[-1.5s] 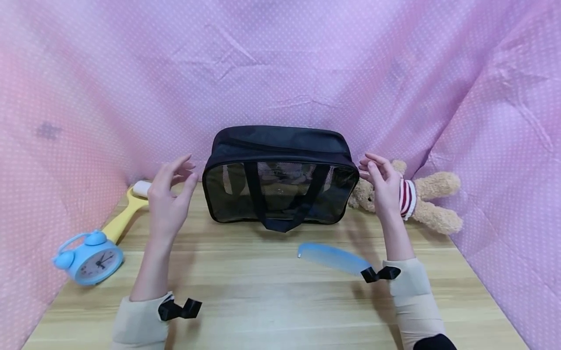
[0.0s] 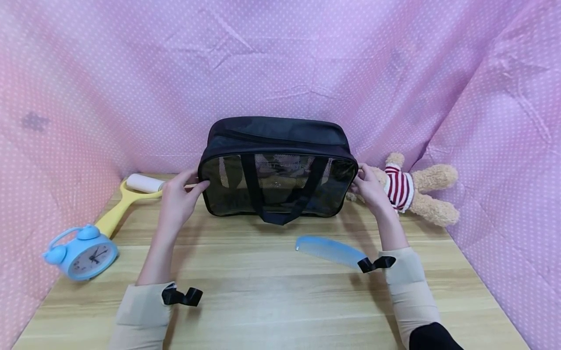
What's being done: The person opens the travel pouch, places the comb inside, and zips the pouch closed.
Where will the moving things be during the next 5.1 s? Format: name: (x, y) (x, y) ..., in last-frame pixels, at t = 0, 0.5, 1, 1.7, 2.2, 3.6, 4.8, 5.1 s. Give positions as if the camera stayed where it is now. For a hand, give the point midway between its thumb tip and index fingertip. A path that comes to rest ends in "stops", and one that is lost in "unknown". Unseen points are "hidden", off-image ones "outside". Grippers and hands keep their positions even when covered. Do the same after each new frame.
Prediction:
right hand: (350, 172) (352, 170) (356, 168) (358, 162) (359, 152) (326, 122) (292, 110) (282, 110)

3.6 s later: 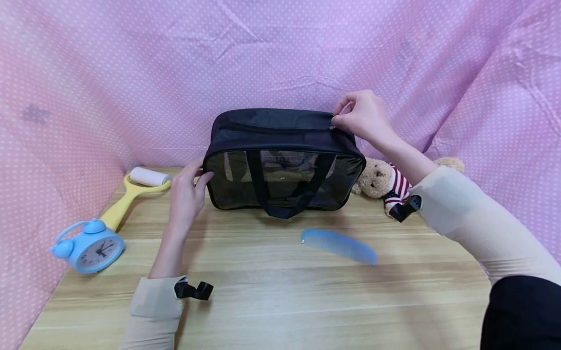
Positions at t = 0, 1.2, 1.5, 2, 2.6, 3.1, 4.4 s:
right hand: (334, 115) (299, 103) (289, 103) (266, 101) (238, 100) (218, 102) (227, 98)

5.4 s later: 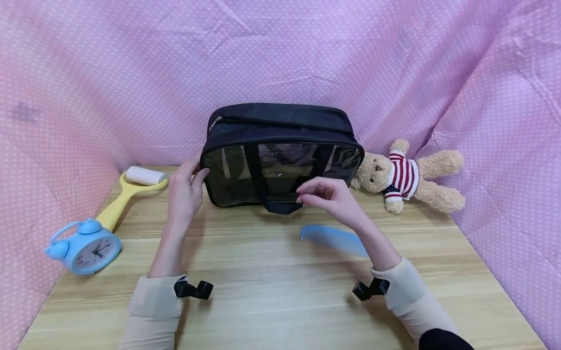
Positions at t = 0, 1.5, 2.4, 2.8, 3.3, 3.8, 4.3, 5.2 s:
light blue comb: (337, 239) (337, 239) (337, 239) (337, 239) (340, 240) (341, 238) (341, 238) (338, 224)
left hand: (202, 161) (197, 144) (237, 110) (242, 119) (243, 128) stops
right hand: (299, 196) (326, 233) (332, 240) (333, 241) (332, 240) (334, 240) (333, 240) (340, 223)

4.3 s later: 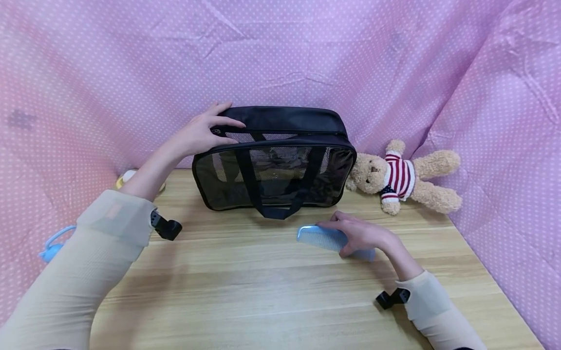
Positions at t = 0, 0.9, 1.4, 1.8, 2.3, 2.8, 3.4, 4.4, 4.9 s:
light blue comb: (335, 240) (331, 226) (334, 216) (346, 196) (353, 148) (328, 102) (301, 96) (281, 119) (277, 128)
right hand: (329, 242) (335, 225) (341, 215) (354, 194) (363, 145) (342, 99) (314, 91) (290, 112) (286, 121)

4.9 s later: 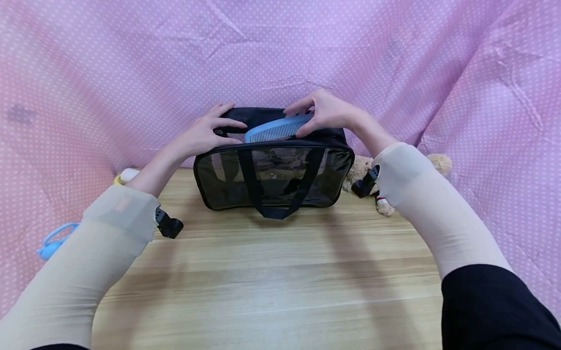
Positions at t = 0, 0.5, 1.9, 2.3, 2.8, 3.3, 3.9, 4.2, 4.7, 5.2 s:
light blue comb: (280, 128) (277, 131) (275, 195) stops
left hand: (238, 133) (238, 133) (216, 116) (199, 132) (200, 156) (200, 159) stops
right hand: (288, 122) (284, 123) (282, 116) (268, 103) (233, 110) (198, 123) (194, 131) (195, 130) (201, 129) (205, 135)

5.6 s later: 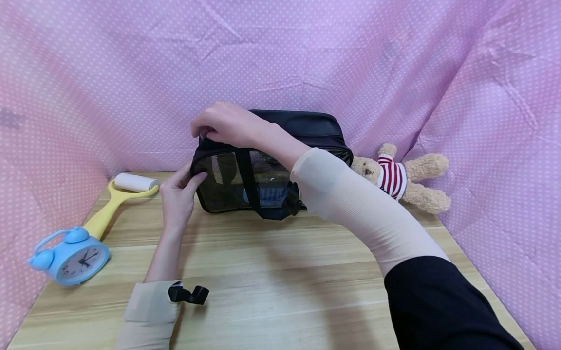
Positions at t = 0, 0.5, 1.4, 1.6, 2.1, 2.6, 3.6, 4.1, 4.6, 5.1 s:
right hand: (196, 134) (201, 121) (212, 120) (218, 123) (226, 130) (239, 126) (258, 121) (270, 120) (287, 119) (299, 117)

